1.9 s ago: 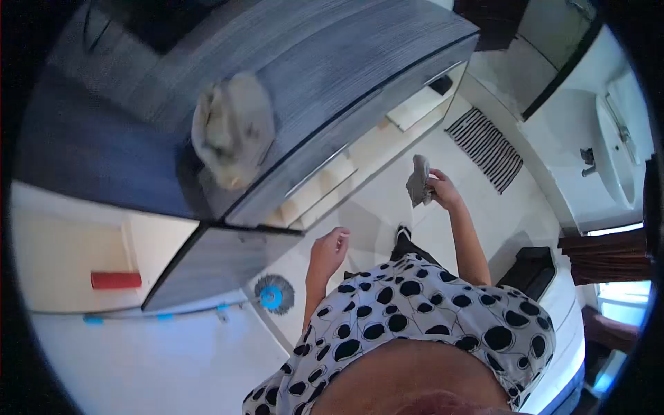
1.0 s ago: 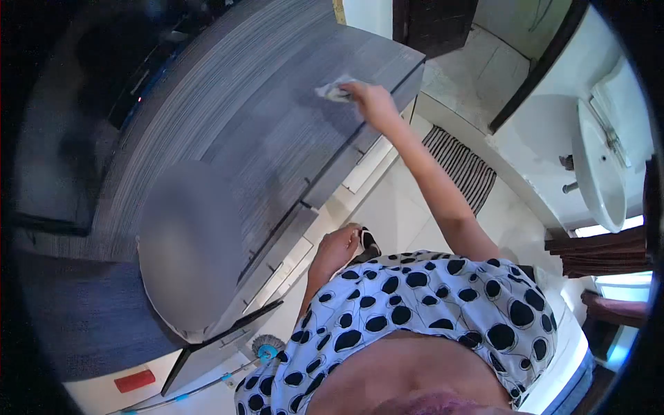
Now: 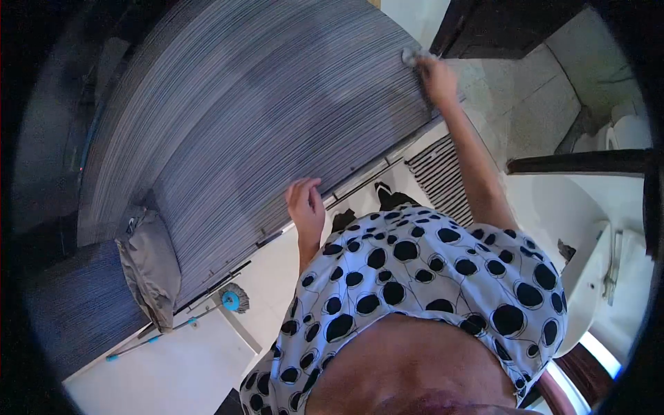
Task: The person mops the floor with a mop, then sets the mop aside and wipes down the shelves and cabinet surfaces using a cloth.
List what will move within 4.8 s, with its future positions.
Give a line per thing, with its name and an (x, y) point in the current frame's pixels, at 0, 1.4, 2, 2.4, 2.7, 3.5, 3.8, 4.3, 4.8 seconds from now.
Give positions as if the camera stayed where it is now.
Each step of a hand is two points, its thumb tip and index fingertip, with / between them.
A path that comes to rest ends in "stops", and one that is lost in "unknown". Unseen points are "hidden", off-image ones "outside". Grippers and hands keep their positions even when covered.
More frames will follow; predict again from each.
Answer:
small gray cleaning cloth: (415, 58) (346, 20) (241, 97) (370, 16) (322, 54) (408, 49) (339, 87) (374, 101) (397, 104)
left hand: (313, 188)/(315, 183) (327, 172)/(322, 168) (323, 175)/(319, 171) (329, 173)/(326, 169) (332, 177)/(329, 171) (284, 194)/(273, 189) (288, 201)/(276, 194) (268, 215)/(258, 208) (263, 219)/(255, 212)
right hand: (419, 72)/(417, 64) (340, 24)/(339, 21) (260, 96)/(243, 108) (383, 22)/(370, 16) (329, 66)/(319, 62) (411, 57)/(401, 48) (347, 113)/(343, 105) (385, 117)/(376, 109) (397, 127)/(389, 115)

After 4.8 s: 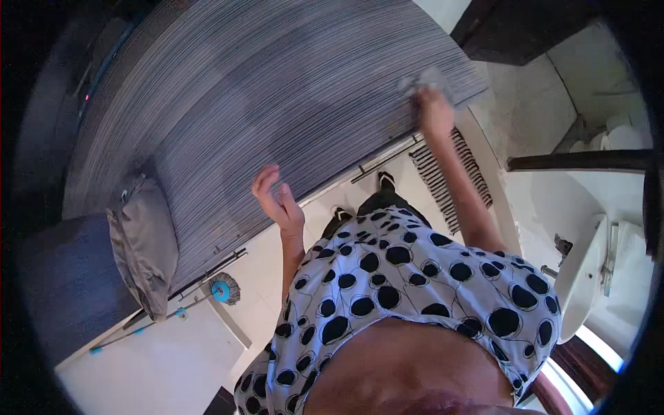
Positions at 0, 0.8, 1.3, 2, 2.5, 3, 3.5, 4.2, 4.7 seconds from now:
small gray cleaning cloth: (425, 83) (366, 40) (261, 88) (314, 32) (160, 150) (327, 31) (374, 46) (239, 127) (273, 132)
left hand: (284, 184)/(277, 174) (250, 214)/(240, 207) (231, 205)/(223, 201) (240, 205)/(229, 202) (237, 208)/(225, 207) (242, 206)/(230, 204) (251, 211)/(240, 206) (209, 251)/(201, 246) (213, 253)/(199, 245)
right hand: (425, 105)/(417, 93) (371, 48)/(367, 42) (284, 89)/(267, 96) (329, 37)/(313, 34) (169, 148)/(161, 156) (345, 35)/(332, 36) (378, 53)/(380, 44) (249, 147)/(253, 146) (274, 155)/(275, 150)

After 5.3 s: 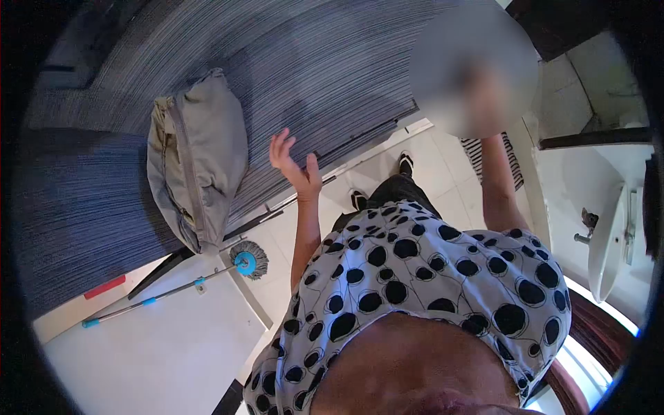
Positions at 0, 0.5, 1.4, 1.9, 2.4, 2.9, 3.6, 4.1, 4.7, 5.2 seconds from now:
small gray cleaning cloth: (359, 85) (326, 127) (440, 91) (411, 135) (408, 125) (413, 131) (467, 104) (482, 101) (449, 118) (457, 112)
left hand: (309, 151)/(294, 139) (299, 165)/(280, 154) (333, 182)/(320, 168) (318, 163)/(313, 148) (337, 156)/(336, 138) (348, 168)/(350, 147) (395, 167)/(400, 147) (371, 169)/(369, 150) (342, 195)/(335, 177) (362, 187)/(356, 167)
right hand: (473, 70)/(473, 64) (337, 154)/(320, 147) (443, 112)/(446, 99) (409, 141)/(415, 134) (409, 133)/(411, 127) (412, 134)/(416, 131) (461, 112)/(466, 109) (475, 113)/(482, 107) (444, 124)/(448, 119) (452, 116)/(452, 113)

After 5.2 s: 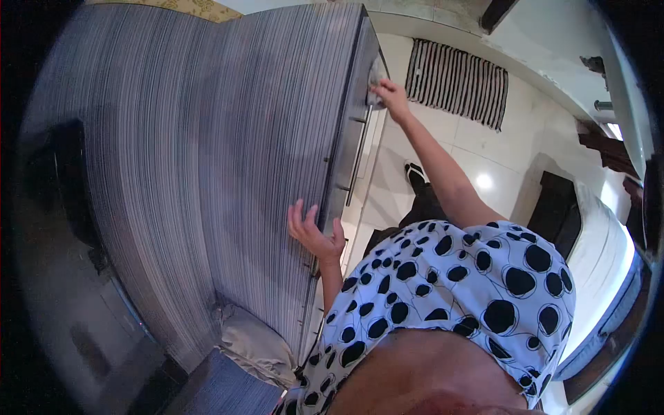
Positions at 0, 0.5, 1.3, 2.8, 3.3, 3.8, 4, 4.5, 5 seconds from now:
small gray cleaning cloth: (376, 81) (361, 146) (356, 117) (324, 182) (340, 156) (307, 246) (304, 263) (341, 216) (312, 253)
left hand: (334, 218)/(314, 206) (337, 180)/(317, 166) (306, 213)/(290, 200) (307, 240)/(305, 233) (305, 256)/(304, 250) (301, 254)/(300, 247) (292, 267)/(290, 260) (295, 282)/(293, 275) (318, 293)/(316, 287)
right hand: (375, 89)/(373, 86) (362, 144)/(359, 143) (356, 118)/(356, 116) (331, 194)/(328, 182) (344, 163)/(343, 153) (308, 265)/(300, 262) (312, 271)/(305, 269) (340, 208)/(337, 203) (307, 253)/(306, 248)

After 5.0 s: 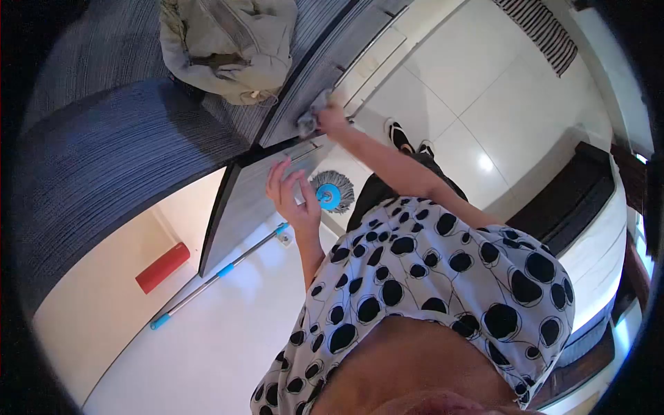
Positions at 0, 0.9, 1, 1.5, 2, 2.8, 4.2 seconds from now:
small gray cleaning cloth: (314, 114) (287, 112) (306, 80) (353, 19) outside outside hidden
left hand: (305, 180)/(303, 174) (308, 156)/(308, 149) (305, 150)/(306, 141) (318, 108)/(319, 97) (321, 70)/(318, 53) (310, 110)/(299, 93) (345, 63)/(344, 43)
right hand: (308, 113)/(309, 107) (289, 109)/(288, 106) (306, 76)/(305, 74) (349, 23)/(356, 19) outside outside (393, 25)/(394, 24)

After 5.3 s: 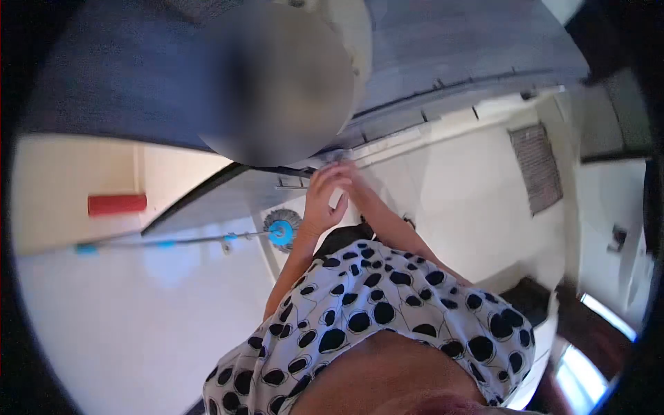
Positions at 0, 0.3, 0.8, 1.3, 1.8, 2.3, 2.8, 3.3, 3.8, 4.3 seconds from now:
small gray cleaning cloth: (328, 159) (431, 173) (446, 222) (428, 238) (431, 232) (359, 248) (204, 210) (255, 195) (216, 209) (206, 186)
left hand: (344, 194)/(347, 184) (382, 217)/(384, 207) outside outside outside (364, 303)/(362, 301) (319, 303)/(319, 300) (338, 297)/(339, 295) (263, 291)/(258, 284) (148, 336)/(144, 332)
right hand: (349, 156)/(345, 151) (435, 168)/(425, 164) (452, 219)/(446, 216) (433, 234)/(426, 230) (432, 230)/(426, 226) (360, 250)/(354, 239) (219, 213)/(211, 217) (269, 203)/(267, 203) (226, 217)/(223, 215) (220, 191)/(207, 192)

